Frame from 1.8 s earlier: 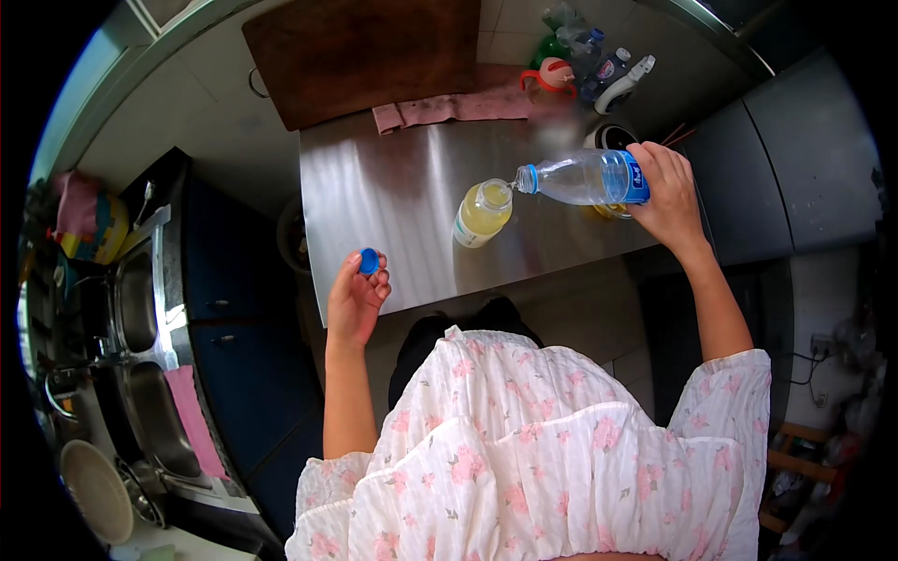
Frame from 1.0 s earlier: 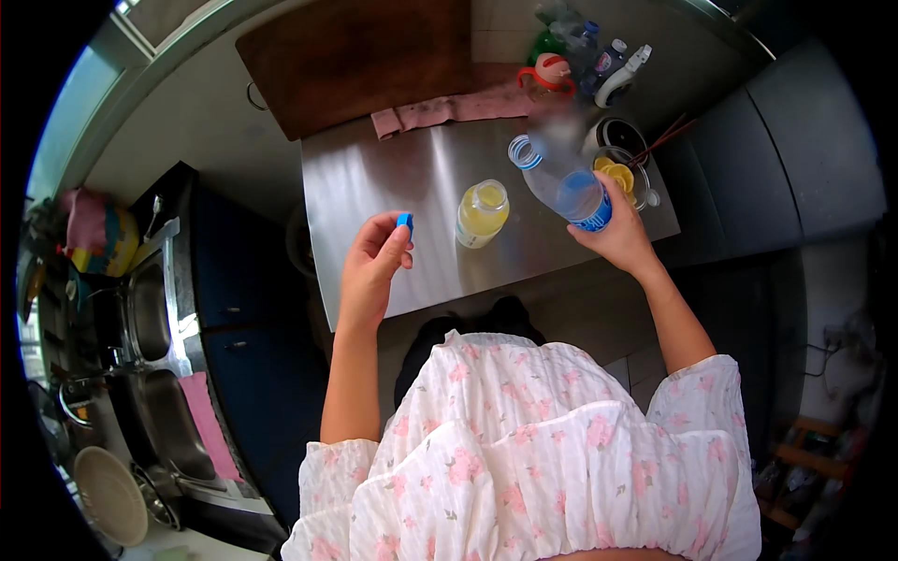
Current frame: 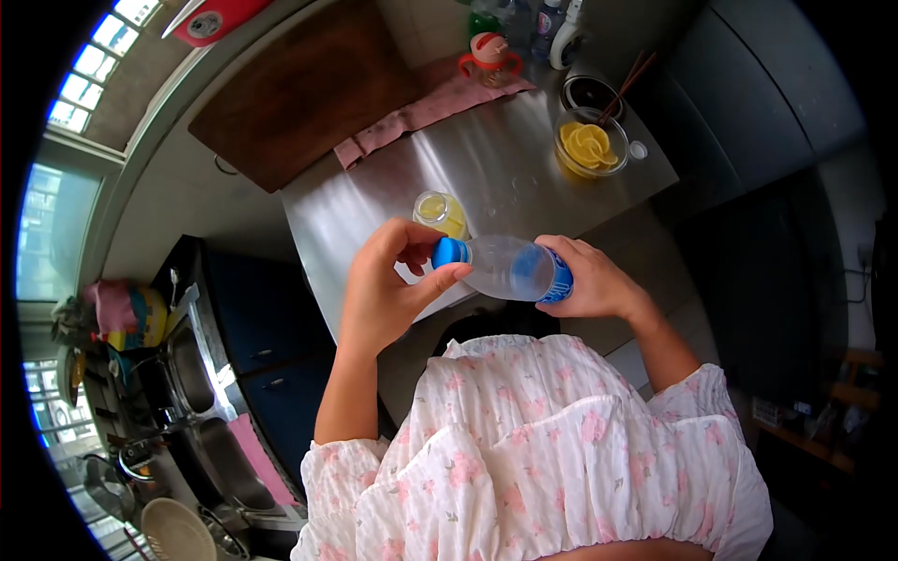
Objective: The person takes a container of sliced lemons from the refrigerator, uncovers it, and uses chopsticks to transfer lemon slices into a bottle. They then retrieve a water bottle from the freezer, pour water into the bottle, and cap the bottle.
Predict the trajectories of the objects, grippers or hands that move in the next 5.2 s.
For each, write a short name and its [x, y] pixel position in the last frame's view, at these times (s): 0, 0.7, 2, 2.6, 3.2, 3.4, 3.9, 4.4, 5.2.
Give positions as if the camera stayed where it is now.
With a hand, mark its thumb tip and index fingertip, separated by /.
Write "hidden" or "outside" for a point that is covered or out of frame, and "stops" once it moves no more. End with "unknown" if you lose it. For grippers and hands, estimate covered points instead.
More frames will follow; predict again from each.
clear water bottle with blue label: [516, 269] [521, 315] [349, 293] [328, 274] stops
blue bottle cap: [448, 254] [470, 315] [314, 294] [290, 270] stops
white-labeled bottle of lemon drink: [442, 217] [442, 217] [442, 217] [445, 202] [473, 165] [458, 215] [493, 212] [530, 180] [526, 165]
white bottle cap: [637, 150] [637, 150] [637, 150] [637, 150] [637, 150] [637, 150] [641, 150] [624, 124] [544, 126]
left hand: [465, 277]/[445, 242] [470, 331]/[480, 300] [326, 304]/[312, 285] [310, 282]/[273, 255] [393, 282]/[344, 240] [485, 257]/[418, 190] [535, 224]/[485, 181] [567, 191]/[524, 148] [552, 187]/[514, 136]
right hand: [547, 310]/[536, 248] [561, 345]/[537, 298] [465, 252]/[459, 215] [441, 187]/[439, 153] [466, 155]/[466, 109] [451, 224]/[456, 175] [641, 152]/[650, 129] [633, 133]/[622, 98] [559, 134]/[557, 105]

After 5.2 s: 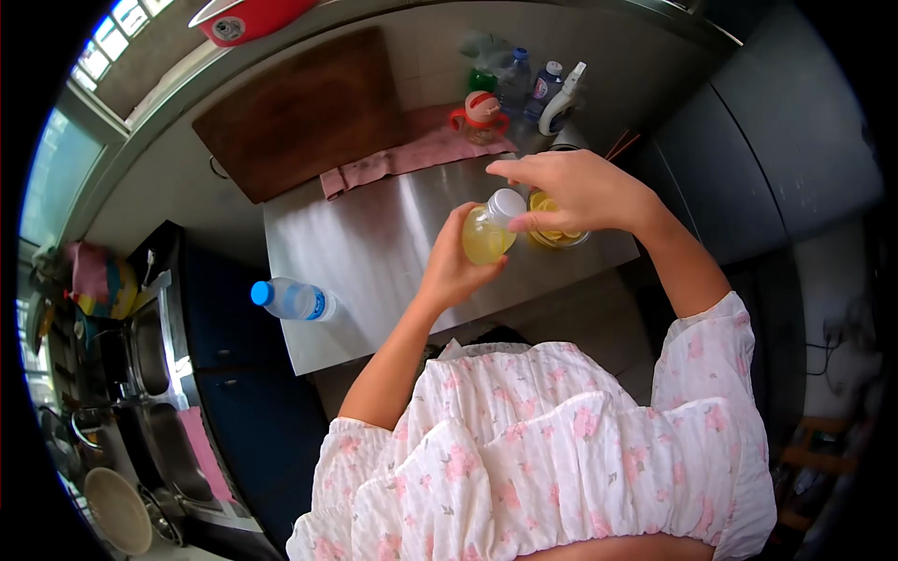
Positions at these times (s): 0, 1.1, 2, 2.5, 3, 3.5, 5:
white-labeled bottle of lemon drink: [488, 233] [480, 228] [464, 177] [464, 181] [457, 191] [443, 187] [489, 217]
white bottle cap: [507, 206] [497, 198] hidden hidden hidden [514, 190] hidden
left hand: [505, 261]/[480, 208] [498, 253]/[472, 202] [479, 175]/[439, 117] [503, 182]/[455, 125] [471, 197]/[429, 142] [379, 186]/[386, 175] [500, 231]/[470, 153]
right hand: [512, 223]/[519, 192] [485, 195]/[500, 182] [498, 203]/[481, 220] [481, 209]/[468, 233] [499, 205]/[478, 225] [527, 170]/[512, 196] [488, 224]/[470, 245]

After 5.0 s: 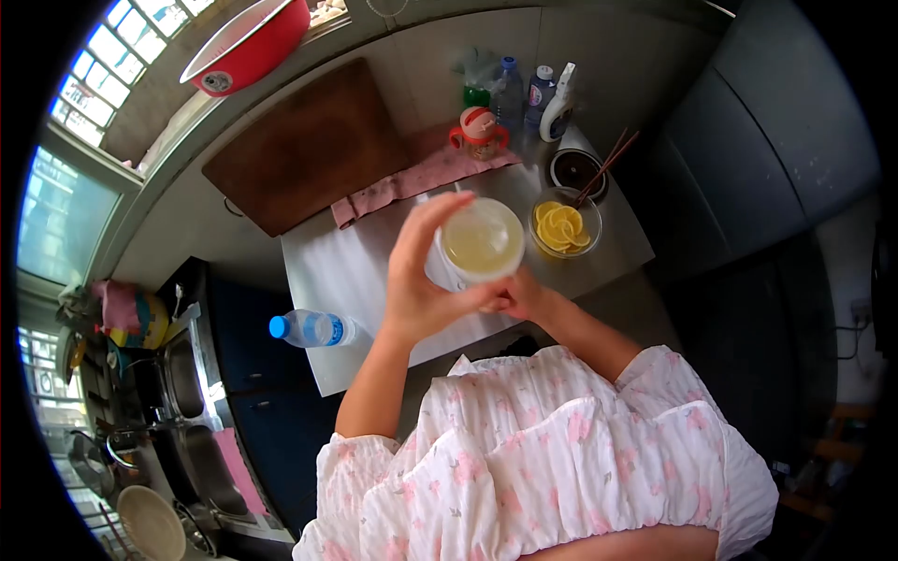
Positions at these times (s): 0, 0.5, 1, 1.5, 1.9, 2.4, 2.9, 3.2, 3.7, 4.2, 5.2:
white-labeled bottle of lemon drink: [481, 241] [461, 243] [456, 235] [470, 241] [472, 239] [481, 248] [473, 295] [478, 307] [479, 311] [476, 308] [429, 396]
white bottle cap: hidden hidden [525, 216] [468, 178] [476, 179] [505, 195] [471, 281] [475, 290] [481, 298] [478, 293] [536, 222]
left hand: [483, 260]/[444, 187] [483, 274]/[452, 209] [434, 268]/[398, 218] [441, 290]/[484, 266] [441, 287]/[481, 261] [469, 297]/[466, 252] [506, 299]/[470, 259] [503, 313]/[486, 269] [489, 345]/[501, 281] [491, 337]/[492, 269] [563, 436]/[501, 401]
right hand: [487, 245]/[470, 267] [491, 239]/[471, 262] [527, 197]/[521, 221] [485, 176]/[476, 174] [490, 176]/[481, 174] [475, 206]/[498, 188] [458, 287]/[475, 268] [471, 287]/[481, 277] [501, 321]/[475, 292] [492, 296]/[477, 281] [570, 234]/[539, 192]

